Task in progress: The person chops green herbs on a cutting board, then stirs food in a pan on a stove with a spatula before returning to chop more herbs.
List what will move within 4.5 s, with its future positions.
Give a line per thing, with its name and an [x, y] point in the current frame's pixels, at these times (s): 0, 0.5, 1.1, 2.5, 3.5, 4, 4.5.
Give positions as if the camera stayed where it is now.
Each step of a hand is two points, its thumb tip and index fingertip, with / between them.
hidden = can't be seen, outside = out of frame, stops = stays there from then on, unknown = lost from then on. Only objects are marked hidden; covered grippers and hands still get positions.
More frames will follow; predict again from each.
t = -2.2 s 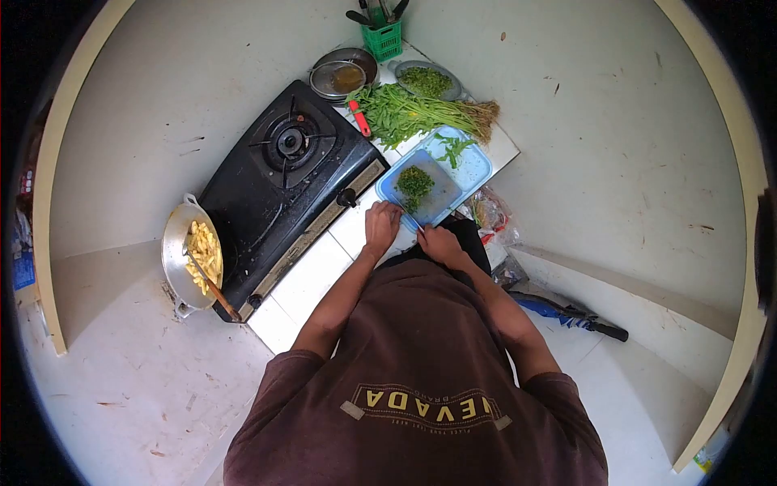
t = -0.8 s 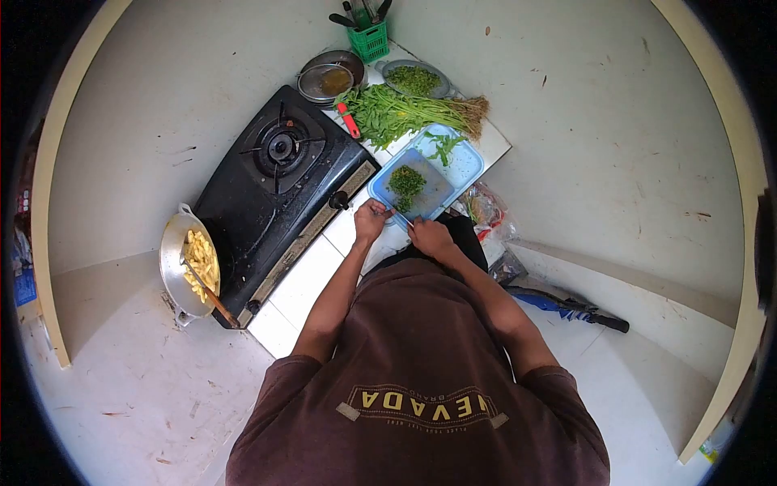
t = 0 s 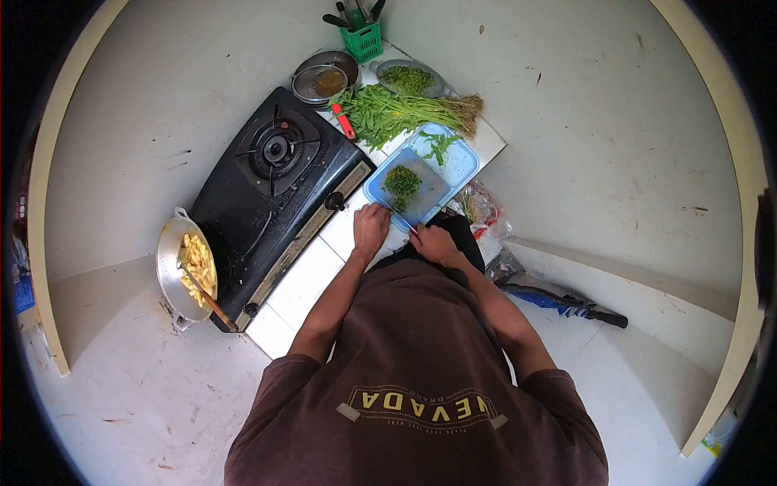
red-handled kitchen knife: [407, 224] [404, 221] [422, 210] [407, 203] [395, 224] stops
metal spatula with wooden handle: [205, 296] [205, 296] [205, 296] [205, 296] [205, 296] [179, 276] [190, 300]
left hand: [388, 216]/[389, 213] [386, 216]/[384, 207] [399, 213]/[401, 192] [394, 268]/[384, 252] [309, 353]/[307, 345] [304, 362]/[303, 356] [298, 357]/[297, 351]
right hand: [411, 235]/[423, 233] [410, 231]/[420, 229] [429, 218]/[440, 212] [428, 209]/[425, 196] [246, 317]/[253, 300] [197, 289]/[205, 274] [199, 303]/[198, 293]

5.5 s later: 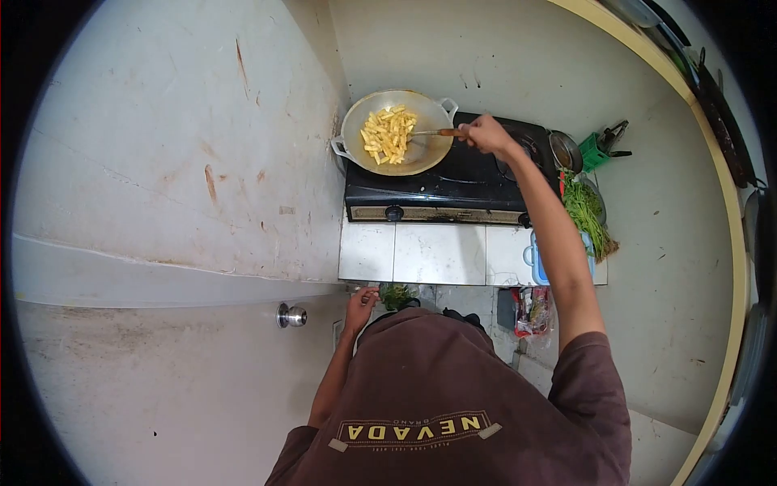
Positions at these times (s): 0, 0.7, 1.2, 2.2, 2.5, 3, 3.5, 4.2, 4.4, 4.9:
metal spatula with wooden handle: [437, 132] [463, 142] [441, 145] [437, 138] [455, 158] [438, 143] [458, 107] [417, 153] [420, 160] [426, 158]
right hand: [461, 129]/[467, 141] [502, 171]/[503, 156] [469, 168]/[474, 160] [473, 149]/[472, 142] [500, 177]/[497, 162] [468, 167]/[467, 154] [482, 88]/[486, 87] [439, 159]/[440, 171] [443, 166]/[441, 181] [459, 182]/[443, 187]

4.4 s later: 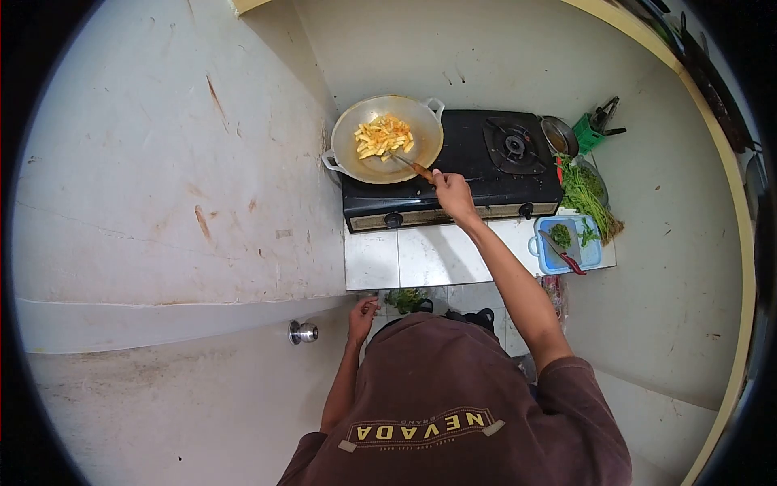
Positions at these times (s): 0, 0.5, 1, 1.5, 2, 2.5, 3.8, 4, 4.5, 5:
metal spatula with wooden handle: [412, 165] [416, 163] [446, 146] [451, 116] [408, 158] [446, 152] [423, 153] [387, 165] [436, 170] [450, 150]
left hand: [375, 303]/[377, 299] [377, 304]/[379, 298] [376, 301]/[379, 297] [373, 278]/[375, 272] [369, 254]/[371, 247] [363, 246]/[365, 238] [367, 262]/[367, 254] [368, 265]/[369, 257] stops
right hand: [434, 169]/[435, 184] [451, 184]/[436, 190] [485, 151]/[493, 156] [458, 108]/[479, 94] [440, 165]/[435, 182] [483, 157]/[488, 167] [434, 138]/[461, 132] [400, 165]/[417, 160] [467, 184]/[463, 201] [480, 130]/[491, 123]

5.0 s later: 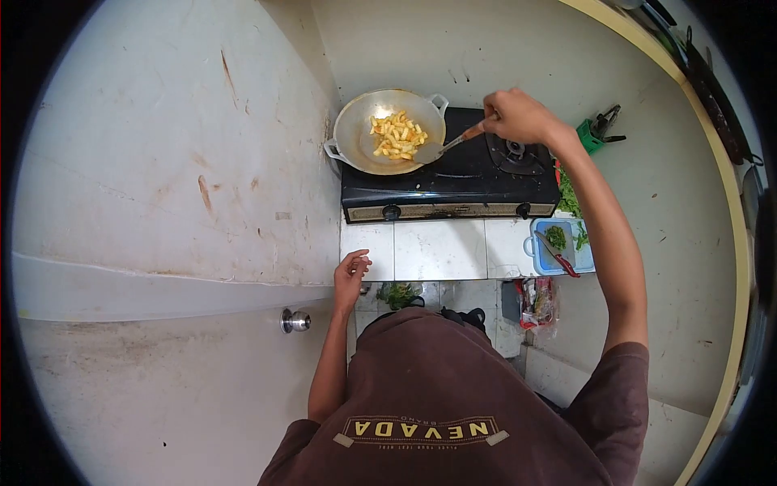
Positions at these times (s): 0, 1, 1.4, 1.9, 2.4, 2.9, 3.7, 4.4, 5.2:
metal spatula with wooden handle: [454, 142] [423, 125] [419, 140] [416, 142] [452, 149] [438, 134] [440, 165] [465, 130] [487, 148]
left hand: [367, 259]/[369, 251] [366, 267]/[369, 260] [367, 270]/[370, 263] [373, 268]/[375, 260] [364, 272]/[366, 264] [365, 271]/[368, 265] [409, 263]/[412, 257] [424, 273]/[424, 264] [502, 256]/[501, 250]
right hand: [485, 124]/[496, 118] [456, 132]/[464, 145] [443, 150]/[453, 164] [440, 146]/[452, 160] [488, 150]/[505, 157] [461, 149]/[474, 160] [450, 191]/[462, 177] [492, 123]/[498, 120] [525, 150]/[523, 150]

